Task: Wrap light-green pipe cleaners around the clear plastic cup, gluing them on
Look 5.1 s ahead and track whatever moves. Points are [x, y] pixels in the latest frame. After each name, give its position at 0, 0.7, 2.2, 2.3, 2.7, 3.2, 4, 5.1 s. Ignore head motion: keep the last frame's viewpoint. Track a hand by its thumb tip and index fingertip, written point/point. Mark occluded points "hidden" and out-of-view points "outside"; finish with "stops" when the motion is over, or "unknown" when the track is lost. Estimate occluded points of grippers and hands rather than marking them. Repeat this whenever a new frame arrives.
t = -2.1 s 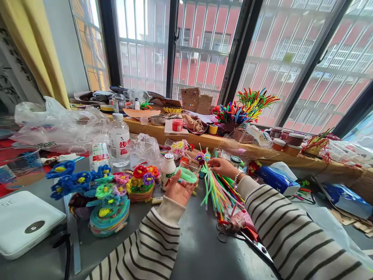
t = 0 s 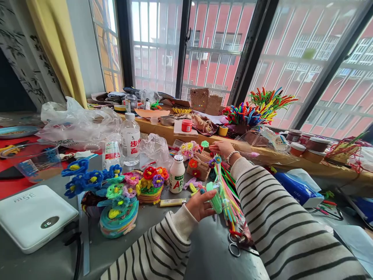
clear plastic cup wrapped with light-green pipe cleaners: [215, 197] [199, 182] [212, 189] [211, 190] [214, 194] [202, 202] [196, 189] [199, 185]
light-green pipe cleaner: hidden hidden hidden hidden hidden hidden [230, 173] [256, 177]
left hand: [216, 191]/[218, 189] [193, 174]/[193, 180] [204, 179]/[216, 184] [204, 180]/[215, 182] [204, 184]/[219, 188] [183, 190]/[216, 185] [181, 183]/[205, 175] [188, 181]/[206, 175]

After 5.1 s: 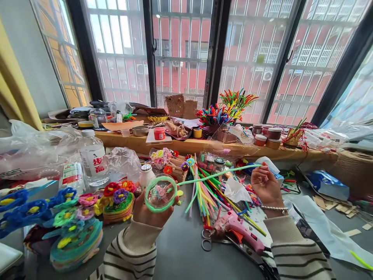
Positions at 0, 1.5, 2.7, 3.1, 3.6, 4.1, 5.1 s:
clear plastic cup wrapped with light-green pipe cleaners: [161, 194] [166, 201] [193, 196] [193, 191] [186, 188] stops
light-green pipe cleaner: [220, 173] [221, 181] [216, 193] [222, 196] [274, 220] [256, 219] [247, 202]
left hand: [149, 192]/[167, 183] [153, 192]/[170, 193] [178, 186]/[200, 183] [177, 183]/[195, 179] [178, 185]/[184, 180] [181, 185]/[190, 178] [196, 195]/[193, 186]
right hand: [262, 164]/[267, 166] [267, 168]/[263, 165] [223, 191]/[212, 180] [211, 193]/[208, 194] [215, 193]/[211, 190] [206, 198]/[202, 197] [206, 199]/[202, 199]

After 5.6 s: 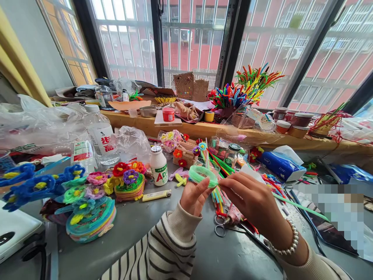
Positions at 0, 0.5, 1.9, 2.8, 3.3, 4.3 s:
clear plastic cup wrapped with light-green pipe cleaners: [203, 175] [204, 176] [213, 191] [213, 205] [225, 238] [235, 216]
light-green pipe cleaner: [283, 199] [261, 197] [234, 199] [237, 211] [248, 232] [237, 209]
left hand: [208, 179]/[207, 170] [199, 174]/[209, 170] [196, 179]/[232, 190] [193, 191]/[243, 204] [207, 236]/[245, 244] [241, 246]/[241, 210]
right hand: [223, 188]/[219, 186] [228, 189]/[225, 190] [238, 197]/[242, 212] [243, 200]/[246, 201] [248, 210]/[250, 212] [238, 189]/[237, 191]

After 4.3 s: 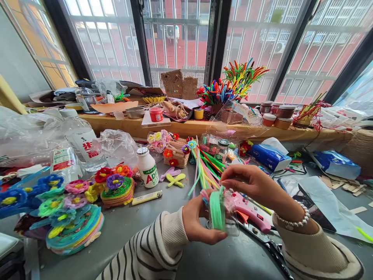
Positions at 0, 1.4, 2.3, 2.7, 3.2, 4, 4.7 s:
clear plastic cup wrapped with light-green pipe cleaners: [221, 211] [198, 183] [199, 185] [208, 197] [221, 213] [215, 201] [203, 186]
light-green pipe cleaner: [222, 204] [206, 187] [203, 197] [206, 204] [222, 211] [217, 199] [207, 186]
left hand: [226, 239]/[227, 205] [206, 184]/[205, 177] [195, 182]/[207, 181] [204, 200]/[218, 191] [222, 233]/[220, 197] [223, 221]/[216, 187] [207, 191]/[204, 176]
right hand: [221, 185]/[222, 186] [217, 198]/[218, 210] [207, 207]/[217, 221] [222, 215]/[232, 216] [228, 214]/[228, 212] [216, 177]/[214, 187] [222, 196]/[207, 176]

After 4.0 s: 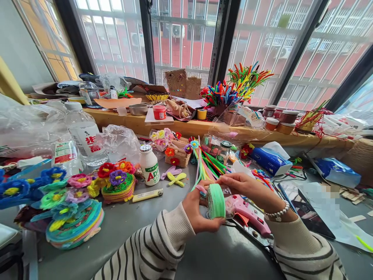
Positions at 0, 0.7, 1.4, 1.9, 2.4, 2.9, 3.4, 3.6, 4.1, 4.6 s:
clear plastic cup wrapped with light-green pipe cleaners: [217, 201] [206, 186] [197, 177] [193, 173] [173, 165] [173, 165] [177, 166] [180, 167] [190, 171] [200, 180]
light-green pipe cleaner: [221, 200] [212, 186] [211, 186] [222, 160] [222, 157] [218, 168] stops
pink hot glue gun: [245, 211] [245, 211] [245, 211] [245, 211] [245, 211] [245, 211] [245, 211] [243, 210] [241, 209] [276, 189]
left hand: [225, 222]/[219, 188] [210, 191]/[207, 176] [196, 175]/[199, 171] [189, 173]/[191, 163] [166, 163]/[173, 158] [163, 164]/[174, 159] [164, 164]/[179, 160] [171, 166]/[184, 162] [189, 176]/[194, 168] [195, 181]/[202, 176]
right hand: [220, 178]/[216, 188] [226, 197]/[210, 176] [216, 191]/[217, 188] [233, 167]/[232, 168] [215, 177]/[213, 178] [210, 188]/[202, 178] [239, 206]/[243, 202] [239, 216]/[243, 204] [242, 213]/[246, 212] [265, 198]/[271, 197]

